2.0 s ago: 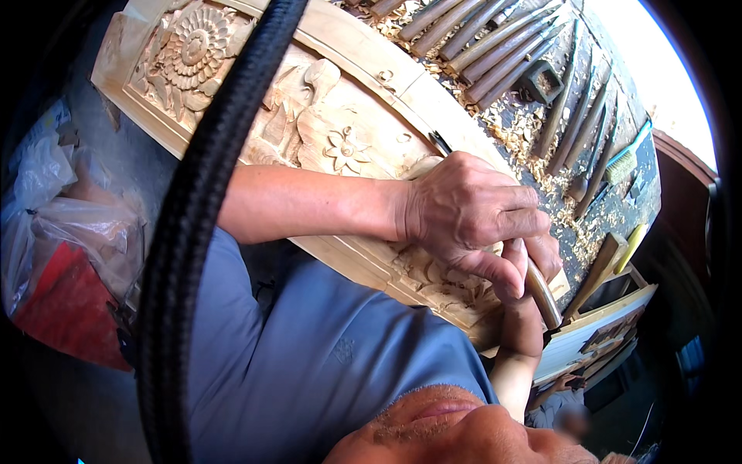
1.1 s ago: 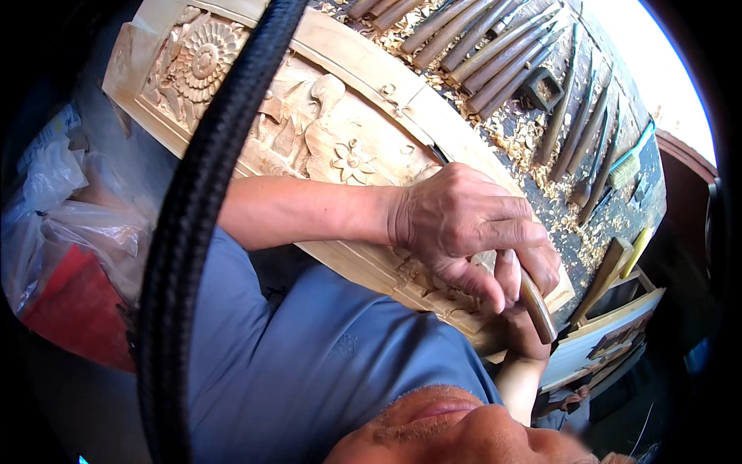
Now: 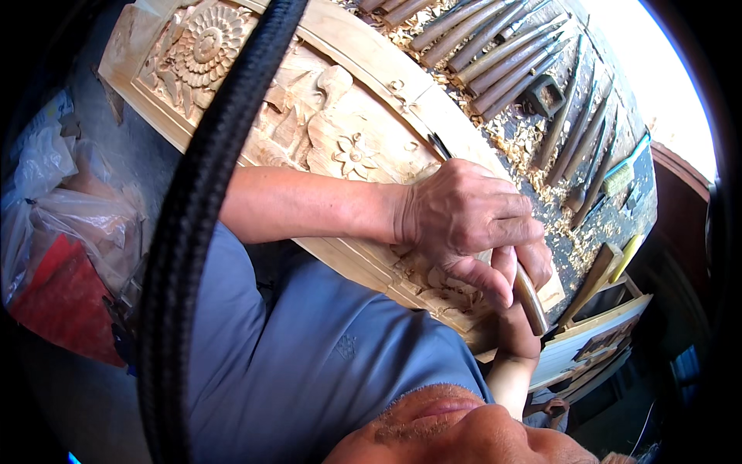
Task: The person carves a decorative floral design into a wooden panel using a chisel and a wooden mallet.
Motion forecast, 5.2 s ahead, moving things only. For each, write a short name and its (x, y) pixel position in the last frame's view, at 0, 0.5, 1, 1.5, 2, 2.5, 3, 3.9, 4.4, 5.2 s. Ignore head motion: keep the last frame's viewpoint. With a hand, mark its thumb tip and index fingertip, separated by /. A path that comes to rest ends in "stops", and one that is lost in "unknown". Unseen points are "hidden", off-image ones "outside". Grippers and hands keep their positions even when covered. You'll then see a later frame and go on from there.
wooden-handled carving chisel: (500, 230) (500, 225) (496, 218) (498, 225) (499, 219) (478, 190) (578, 180) (565, 274) (531, 332) (545, 302)
left hand: (500, 308)/(536, 230) (511, 300)/(539, 234) (524, 270)/(537, 223) (517, 287)/(538, 227) (516, 287)/(534, 223) (524, 247)/(524, 196) (486, 303)/(501, 299) (435, 236)/(450, 219) (492, 358)/(536, 353) (521, 343)/(577, 303)
right hand: (497, 233)/(491, 230) (486, 229)/(484, 227) (487, 222)/(485, 220) (490, 229)/(487, 227) (495, 222)/(493, 215) (469, 208)/(475, 205) (600, 185)/(570, 151) (575, 260)/(570, 230) (538, 327)/(539, 300) (552, 315)/(550, 295)

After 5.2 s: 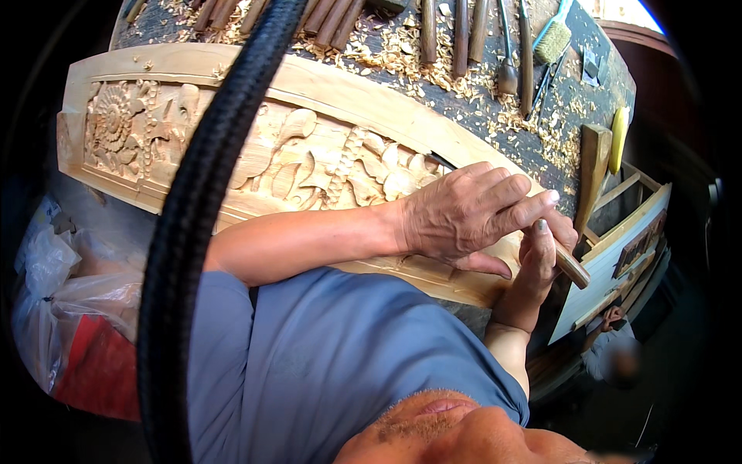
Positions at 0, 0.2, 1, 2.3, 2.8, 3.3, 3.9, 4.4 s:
wooden-handled carving chisel: (517, 213) (517, 214) (521, 217) (480, 192) (513, 206) (516, 218) (511, 210) (496, 199)
left hand: (507, 275)/(554, 197) (508, 275)/(556, 195) (510, 285)/(559, 189) (518, 258)/(520, 176) (508, 290)/(557, 186) (500, 294)/(556, 197) (510, 281)/(528, 205) (515, 276)/(490, 209)
right hand: (536, 228)/(526, 205) (532, 229)/(525, 205) (526, 223)/(527, 204) (495, 214)/(497, 199) (571, 247)/(531, 204) (546, 251)/(527, 216) (548, 236)/(515, 219) (532, 231)/(501, 214)

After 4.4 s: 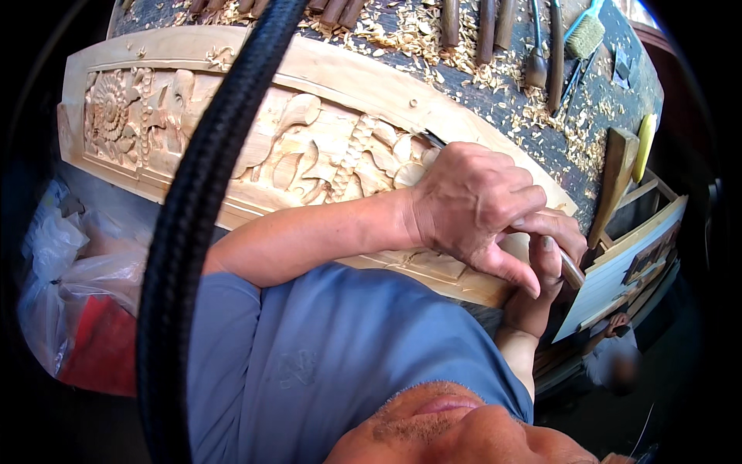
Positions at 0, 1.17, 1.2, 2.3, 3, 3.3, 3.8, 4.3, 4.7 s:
wooden-handled carving chisel: (515, 204) (521, 215) (521, 214) (522, 222) (514, 214) (512, 208) (488, 188) (517, 206) (514, 202)
left hand: (527, 290)/(507, 215) (525, 300)/(553, 213) (525, 299)/(551, 214) (523, 300)/(556, 212) (515, 287)/(540, 211) (521, 283)/(534, 205) (528, 257)/(493, 192) (514, 293)/(553, 199) (513, 300)/(558, 201)
right hand: (550, 246)/(519, 220) (556, 251)/(524, 227) (556, 250)/(524, 227) (544, 263)/(522, 232) (537, 252)/(513, 225) (539, 246)/(515, 218) (516, 231)/(495, 205) (549, 245)/(526, 215) (540, 236)/(524, 218)

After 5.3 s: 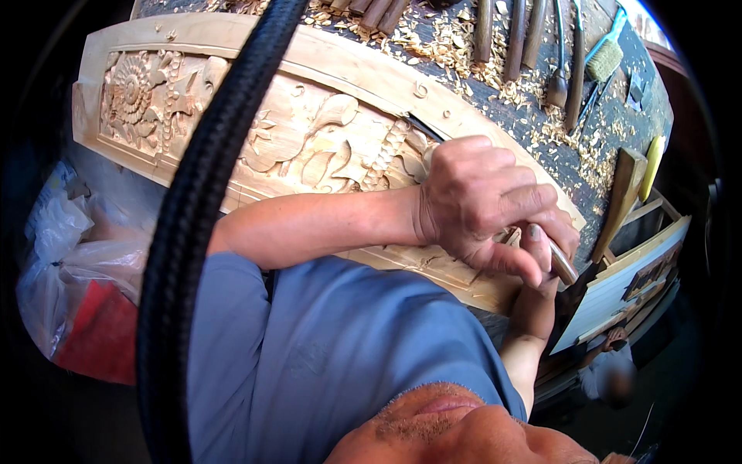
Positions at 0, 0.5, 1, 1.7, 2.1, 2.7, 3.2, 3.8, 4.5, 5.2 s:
wooden-handled carving chisel: (503, 193) (527, 215) (516, 207) (516, 205) (517, 203) (506, 195) (489, 183) (505, 198) (498, 188) (500, 198)
left hand: (533, 295)/(553, 193) (521, 312)/(578, 223) (532, 307)/(569, 210) (519, 279)/(558, 203) (509, 284)/(569, 203) (509, 284)/(547, 197) (512, 272)/(527, 178) (501, 295)/(555, 198) (499, 299)/(554, 201) (483, 312)/(560, 220)
right hand: (526, 230)/(515, 213) (545, 250)/(539, 233) (537, 236)/(530, 218) (539, 236)/(524, 214) (540, 241)/(523, 217) (532, 235)/(510, 215) (514, 224)/(495, 206) (527, 237)/(514, 216) (522, 226)/(515, 218) (525, 239)/(517, 217)

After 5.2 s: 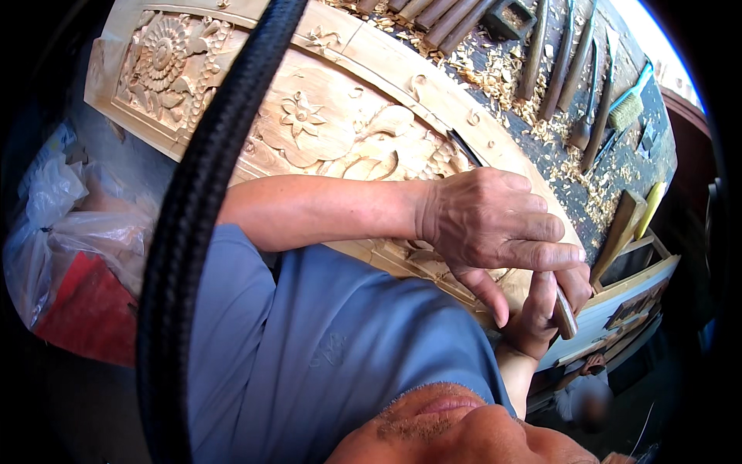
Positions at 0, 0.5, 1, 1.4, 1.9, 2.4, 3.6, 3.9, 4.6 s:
wooden-handled carving chisel: (525, 227) (511, 202) (511, 203) (521, 211) (500, 186) (604, 205) (654, 179) (619, 316) (446, 153)
left hand: (503, 326)/(577, 254) (509, 316)/(569, 230) (527, 304)/(569, 228) (521, 311)/(578, 244) (534, 283)/(560, 210) (548, 273)/(607, 209) (365, 206)/(361, 174) (405, 285)/(430, 201) (408, 223)/(474, 142)
right hand: (540, 265)/(533, 244) (527, 241)/(522, 221) (525, 229)/(518, 206) (534, 238)/(524, 216) (521, 226)/(512, 209) (611, 230)/(595, 194) (642, 159)/(643, 135) (626, 276)/(641, 273) (391, 129)/(420, 102)

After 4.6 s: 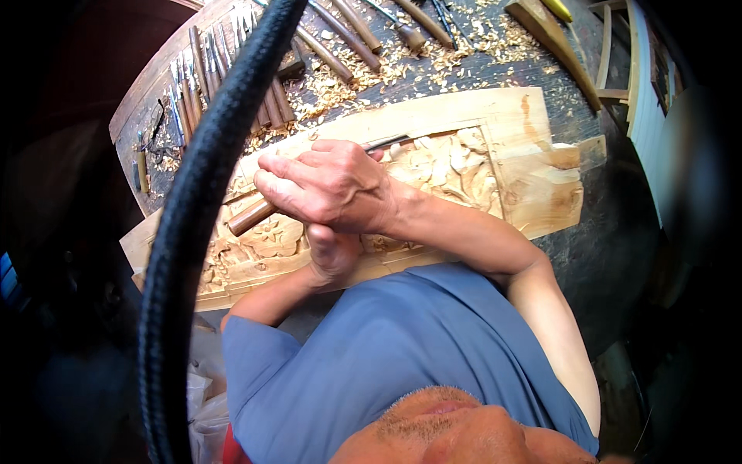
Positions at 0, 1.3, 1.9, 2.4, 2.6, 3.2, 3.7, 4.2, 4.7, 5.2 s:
wooden-handled carving chisel: (315, 177) (306, 181) (311, 172) (309, 189) (309, 189) (311, 180) (312, 174) (340, 158) (385, 158) (373, 29)
left hand: (303, 237)/(346, 144) (339, 219)/(366, 165) (351, 217)/(364, 162) unknown
right hand: (282, 199)/(271, 177) (266, 232)/(285, 196) (267, 214)/(291, 184) (273, 241)/(294, 208) (274, 242)/(289, 205) (272, 226)/(288, 192) (270, 217)/(295, 183) (290, 188)/(327, 165) (325, 160)/(370, 156) (353, 18)/(345, 22)

